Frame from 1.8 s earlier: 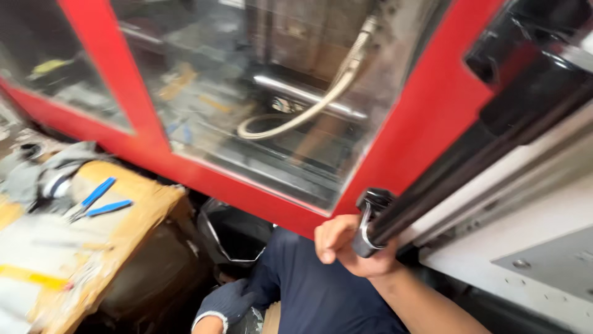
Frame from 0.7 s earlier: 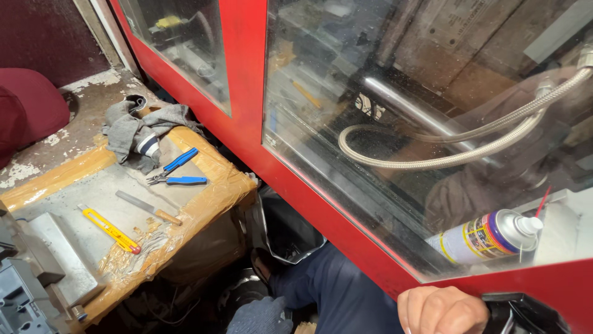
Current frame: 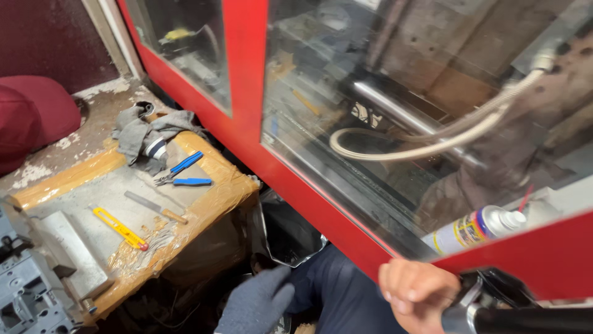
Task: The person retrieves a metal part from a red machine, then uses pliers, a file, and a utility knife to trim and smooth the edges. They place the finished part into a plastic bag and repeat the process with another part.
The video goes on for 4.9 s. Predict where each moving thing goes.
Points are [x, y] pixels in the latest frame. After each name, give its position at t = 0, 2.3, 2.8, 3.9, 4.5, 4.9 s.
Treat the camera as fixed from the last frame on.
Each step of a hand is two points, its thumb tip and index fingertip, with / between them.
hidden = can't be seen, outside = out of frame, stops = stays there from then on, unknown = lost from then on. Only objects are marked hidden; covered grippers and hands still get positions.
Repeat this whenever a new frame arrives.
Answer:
red sliding machine door with windows: [357, 125] [296, 50] [260, 63] [303, 244] [253, 240] [253, 240]
grey molded breaker housing: hidden hidden [401, 152] [302, 287] [217, 271] [218, 284]
left hand: [292, 286]/[286, 261] [294, 111]/[284, 82] [286, 109]/[281, 90] outside/[378, 279] [238, 281]/[214, 251] [204, 280]/[223, 256]

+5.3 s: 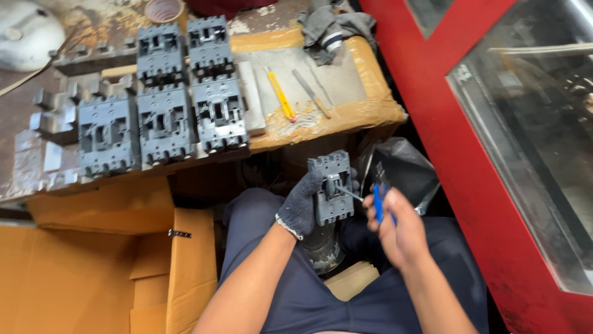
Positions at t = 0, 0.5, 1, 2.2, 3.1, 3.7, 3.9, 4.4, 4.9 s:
grey molded breaker housing: [332, 187] [333, 190] [344, 198] [369, 224] [338, 186] [327, 187] [325, 186] [348, 184] [327, 169]
blue-handled cutting pliers: [380, 199] [361, 221] [363, 229] [399, 193] [362, 227] [384, 209] [384, 208] [345, 89] [349, 81]
metal file with wooden handle: [311, 94] [311, 94] [311, 94] [311, 94] [311, 94] [311, 94] [311, 94] [311, 94] [368, 130]
left hand: [317, 173]/[344, 164] [324, 180]/[342, 165] [355, 225]/[350, 173] [361, 217]/[365, 195] [341, 206]/[346, 173] [330, 183]/[330, 165] [325, 179]/[329, 167] [353, 192]/[350, 168] [333, 168]/[334, 154]
right hand: [393, 191]/[378, 188] [353, 238]/[365, 211] [354, 239]/[364, 216] [402, 189]/[393, 192] [354, 239]/[361, 214] [389, 204]/[376, 203] [393, 201]/[383, 199] [335, 102]/[343, 88] [369, 144]/[363, 135]

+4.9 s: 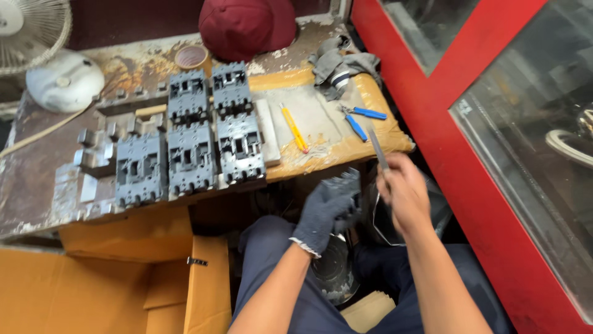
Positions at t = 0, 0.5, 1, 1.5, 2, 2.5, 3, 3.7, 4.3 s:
grey molded breaker housing: [343, 197] [337, 123] [337, 125] [335, 126] [371, 180] [401, 216] [335, 124] [332, 118] [337, 123]
metal file with wooden handle: [381, 158] [369, 180] [350, 156] [351, 170] [408, 186] [483, 192] [366, 175] [348, 150] [360, 177]
left hand: [349, 196]/[349, 183] [346, 135]/[344, 117] [345, 136]/[345, 117] [344, 138]/[346, 115] [377, 185]/[368, 160] [405, 241]/[395, 195] [341, 136]/[339, 108] stops
right hand: [383, 172]/[377, 163] [367, 185]/[359, 193] [343, 157]/[337, 166] [344, 177]/[341, 188] [400, 191]/[393, 194] [446, 198]/[438, 200] [362, 182]/[356, 195] [340, 153]/[334, 165] [357, 187]/[351, 198]

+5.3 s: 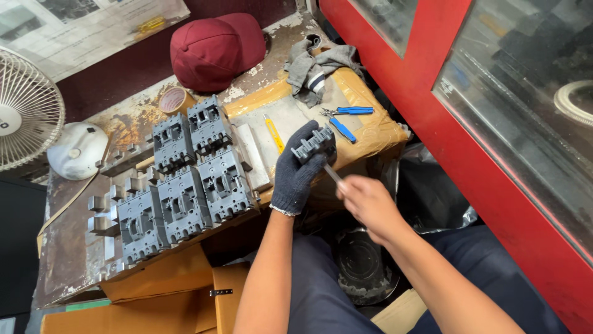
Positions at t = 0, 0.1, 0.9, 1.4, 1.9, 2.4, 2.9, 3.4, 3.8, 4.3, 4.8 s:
grey molded breaker housing: [314, 146] [313, 145] [355, 201] [377, 229] [396, 246] [347, 241] [351, 244] [355, 246] [345, 236] [347, 239] [341, 232]
metal file with wooden handle: [337, 180] [349, 204] [328, 171] [315, 151] stops
yellow utility knife: [275, 135] [275, 135] [275, 135] [405, 207] [430, 237] [401, 264] [374, 262] [373, 263] [380, 269] [364, 277] [359, 289]
left hand: [323, 158]/[312, 127] [323, 159]/[312, 129] [390, 237]/[388, 230] [377, 219]/[382, 203] [369, 221]/[386, 211] [323, 230]/[344, 205] [336, 245]/[344, 203] [338, 244]/[348, 205] [314, 220]/[333, 199] [319, 219]/[340, 204] [306, 219]/[329, 203]
right hand: [340, 186]/[339, 199] [355, 210]/[355, 223] [293, 169]/[294, 157] [401, 213]/[389, 205] [407, 253]/[412, 239] [395, 278]/[390, 261] [380, 275]/[393, 279] [378, 273]/[391, 274] [382, 276]/[380, 273] [366, 284]/[369, 278] [360, 301]/[364, 300]

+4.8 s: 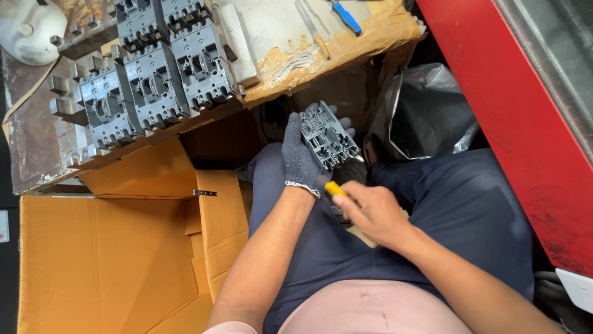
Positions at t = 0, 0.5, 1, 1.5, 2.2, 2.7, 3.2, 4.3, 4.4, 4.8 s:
grey molded breaker housing: [327, 136] [322, 135] [321, 139] [321, 140] [332, 138] [343, 167] [340, 148] [326, 141] stops
yellow utility knife: [336, 191] [339, 187] [365, 168] [363, 164] [379, 165] [401, 160] [377, 173] [367, 172] stops
left hand: [293, 116]/[320, 105] [292, 115]/[320, 100] [289, 119]/[317, 104] [289, 119]/[314, 107] [300, 121]/[328, 99] [312, 125]/[365, 131] [325, 127]/[361, 125] [307, 125]/[333, 111] [307, 126]/[332, 110] [310, 127]/[337, 117]
right hand: [335, 201]/[339, 202] [338, 196]/[339, 188] [367, 177]/[368, 162] [364, 173]/[366, 158] [361, 172]/[361, 161] [374, 173]/[379, 150] [385, 170]/[374, 172] [368, 180]/[364, 162] stops

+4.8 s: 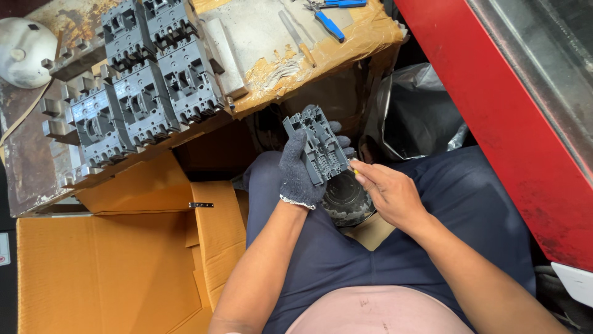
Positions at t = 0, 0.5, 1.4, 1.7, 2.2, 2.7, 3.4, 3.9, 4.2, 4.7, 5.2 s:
grey molded breaker housing: [316, 144] [315, 144] [314, 143] [324, 147] [332, 151] [332, 152] [331, 158] [335, 157] [337, 156] [271, 132] [72, 47]
yellow utility knife: [357, 173] [356, 174] [349, 175] [383, 170] [389, 169] [388, 169] [390, 177] [383, 183] [363, 196] [399, 172] [358, 160]
left hand: [298, 132]/[326, 120] [297, 133]/[324, 118] [298, 134]/[327, 120] [290, 135]/[323, 105] [299, 140]/[332, 105] [280, 132]/[336, 109] [281, 133]/[336, 112] [285, 132]/[339, 112] [296, 128]/[341, 121] [273, 137]/[241, 74] [82, 28]/[32, 1]
right hand: [359, 177]/[352, 162] [358, 179]/[353, 169] [350, 180]/[347, 173] [363, 173]/[362, 163] [367, 172]/[366, 162] [366, 175]/[366, 165] [369, 181]/[370, 166] [365, 188]/[367, 165] [359, 194]/[351, 178] [375, 176]/[378, 159] [359, 168]/[352, 155]

